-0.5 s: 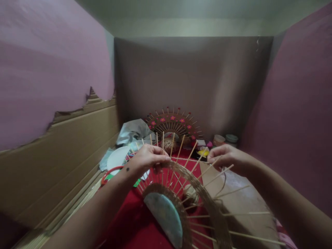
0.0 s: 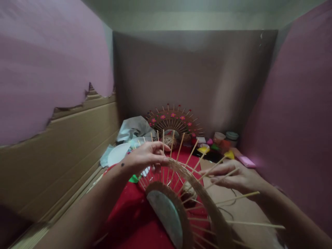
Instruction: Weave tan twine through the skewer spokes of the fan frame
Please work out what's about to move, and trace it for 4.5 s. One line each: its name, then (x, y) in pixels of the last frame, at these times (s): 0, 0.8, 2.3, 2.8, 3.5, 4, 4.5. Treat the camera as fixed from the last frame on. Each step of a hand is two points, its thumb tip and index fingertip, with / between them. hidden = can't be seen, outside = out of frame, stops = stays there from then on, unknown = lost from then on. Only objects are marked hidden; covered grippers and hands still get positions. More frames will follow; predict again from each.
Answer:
fan frame of skewer spokes: (181, 192) (182, 199) (178, 198) (187, 209) (190, 213) (191, 211) (191, 190)
strand of tan twine: (202, 174) (208, 190) hidden (216, 214) (218, 208) (234, 184) (223, 194)
left hand: (172, 161)/(170, 154) (188, 169)/(188, 150) (187, 172)/(189, 159) (192, 175)/(196, 153) (200, 189)/(203, 154) (202, 187)/(203, 156) (195, 170)/(192, 147)
right hand: (211, 181)/(201, 176) (215, 200)/(203, 191) unknown

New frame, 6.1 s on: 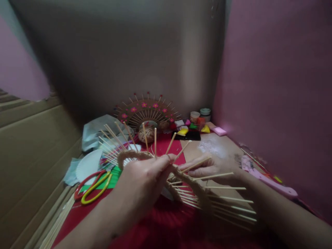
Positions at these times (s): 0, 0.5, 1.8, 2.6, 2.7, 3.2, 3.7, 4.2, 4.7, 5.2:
fan frame of skewer spokes: (166, 176) (160, 173) (159, 172) (160, 172) (163, 177) (156, 187) (146, 183) (146, 177) (162, 170) (166, 161)
small ball of tan twine: (174, 177) (174, 177) (174, 177) (174, 177) (174, 177) (174, 177) (167, 148) (164, 137) stops
strand of tan twine: (187, 168) (201, 156) (189, 172) (189, 179) (189, 182) (191, 164) (184, 141) (180, 160) (180, 166) (195, 158)
left hand: (170, 169)/(173, 166) (166, 164)/(167, 167) (160, 165)/(162, 165) (187, 184)/(189, 183) (189, 184)/(189, 191) (182, 199)/(180, 205) (176, 195)/(176, 205) (172, 187)/(172, 195) (180, 169)/(181, 172) (184, 153)/(182, 155)
right hand: (189, 178)/(177, 173) (214, 155)/(215, 158) (197, 183)/(183, 176) (196, 188)/(184, 183) (196, 189)/(184, 185) (188, 143)/(188, 148) (170, 98)/(167, 93) (199, 133)/(185, 131) (190, 173)/(178, 166) (199, 159)/(197, 159)

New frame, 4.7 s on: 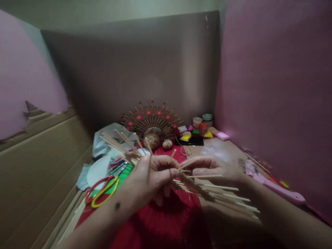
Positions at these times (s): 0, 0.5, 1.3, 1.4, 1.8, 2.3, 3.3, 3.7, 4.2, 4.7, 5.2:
fan frame of skewer spokes: (166, 173) (170, 164) (174, 160) (175, 159) (171, 156) (165, 149) (167, 165) (166, 165) (165, 167) (164, 168) (165, 164)
strand of tan twine: (183, 169) (197, 162) (222, 159) (218, 158) (200, 162) (213, 176) hidden hidden (207, 154) (215, 151) (209, 167)
left hand: (182, 172)/(184, 175) (186, 157)/(185, 159) (191, 156)/(188, 159) (191, 156)/(188, 159) (183, 153)/(182, 155) (183, 136)/(181, 139) (196, 151)/(194, 144) (198, 156)/(196, 142) (196, 156)/(196, 139) (198, 156)/(197, 139) (194, 151)/(193, 135)
right hand: (192, 176)/(181, 170) (201, 163)/(199, 163) (237, 161)/(249, 167) (230, 157)/(240, 161) (205, 170)/(204, 173) (205, 175)/(199, 167) (204, 167)/(204, 170) (208, 179)/(201, 171) (214, 153)/(216, 156) (223, 148)/(228, 150) (208, 174)/(207, 173)

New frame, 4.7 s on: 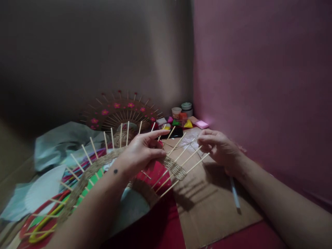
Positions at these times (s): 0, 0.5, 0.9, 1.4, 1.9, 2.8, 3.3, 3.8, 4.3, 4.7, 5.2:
fan frame of skewer spokes: (124, 176) (123, 172) (122, 170) (122, 170) (127, 170) (122, 169) (121, 171) (120, 171) (118, 169) (119, 171) (117, 172)
strand of tan twine: (189, 144) (183, 163) (180, 164) (178, 164) (178, 160) (178, 160) (184, 155) (188, 151) (181, 153) (177, 158) (175, 160)
left hand: (169, 154)/(170, 133) (163, 148)/(164, 128) (161, 148)/(161, 126) (162, 147)/(162, 128) (163, 151)/(167, 136) (175, 157)/(180, 146) (175, 159)/(176, 157) (171, 154)/(174, 152) (168, 152)/(170, 152) (170, 154)/(172, 154) (172, 156)/(174, 157)
right hand: (198, 139)/(203, 140) (183, 172)/(182, 171) (182, 170)/(175, 164) (178, 167)/(186, 180) (178, 159)/(195, 169) (179, 160)/(194, 170) (188, 159)/(185, 154) (199, 149)/(195, 149) (184, 170)/(177, 157) (178, 158)/(180, 162) (176, 160)/(185, 165)

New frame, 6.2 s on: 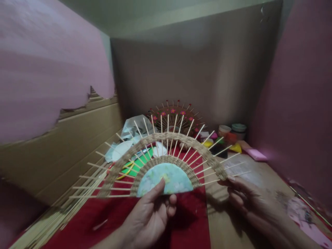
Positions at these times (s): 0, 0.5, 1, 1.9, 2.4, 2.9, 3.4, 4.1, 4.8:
fan frame of skewer spokes: (165, 156) (169, 148) (168, 148) (169, 148) (168, 150) (169, 149) (168, 151) (168, 154) (166, 155)
strand of tan twine: hidden hidden hidden (221, 171) (241, 170) (226, 172) (228, 170) (229, 174) (225, 179)
left hand: (166, 179)/(165, 180) (171, 167)/(170, 166) (213, 167)/(215, 173) (215, 170)/(215, 170) (214, 176)/(216, 176) (216, 177)/(216, 176) unknown
right hand: (226, 178)/(226, 181) (214, 167)/(212, 170) (215, 169)/(215, 174) (222, 173)/(227, 178) (245, 168)/(251, 171) (227, 172)/(233, 175) (226, 167)/(232, 170) (235, 165)/(241, 171) (228, 164)/(234, 168)

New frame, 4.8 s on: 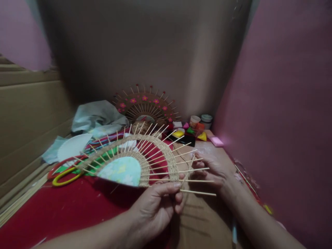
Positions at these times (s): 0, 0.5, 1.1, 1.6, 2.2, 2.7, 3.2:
fan frame of skewer spokes: (129, 152) (130, 154) (131, 156) (129, 157) (127, 161) stops
strand of tan twine: (189, 169) (183, 172) (181, 173) (184, 167) (186, 165) (188, 171) (181, 180)
left hand: (181, 186)/(183, 181) (181, 188)/(181, 191) (182, 189)/(184, 191) (181, 197)/(183, 200) (180, 203)/(180, 207) (180, 204)/(181, 209) (178, 203)/(181, 205)
right hand: (192, 155)/(197, 158) (184, 162)/(188, 162) (183, 165)/(185, 162) (186, 161)/(185, 162) (194, 153)/(193, 151) (189, 151)/(188, 150) (175, 178)/(172, 169)

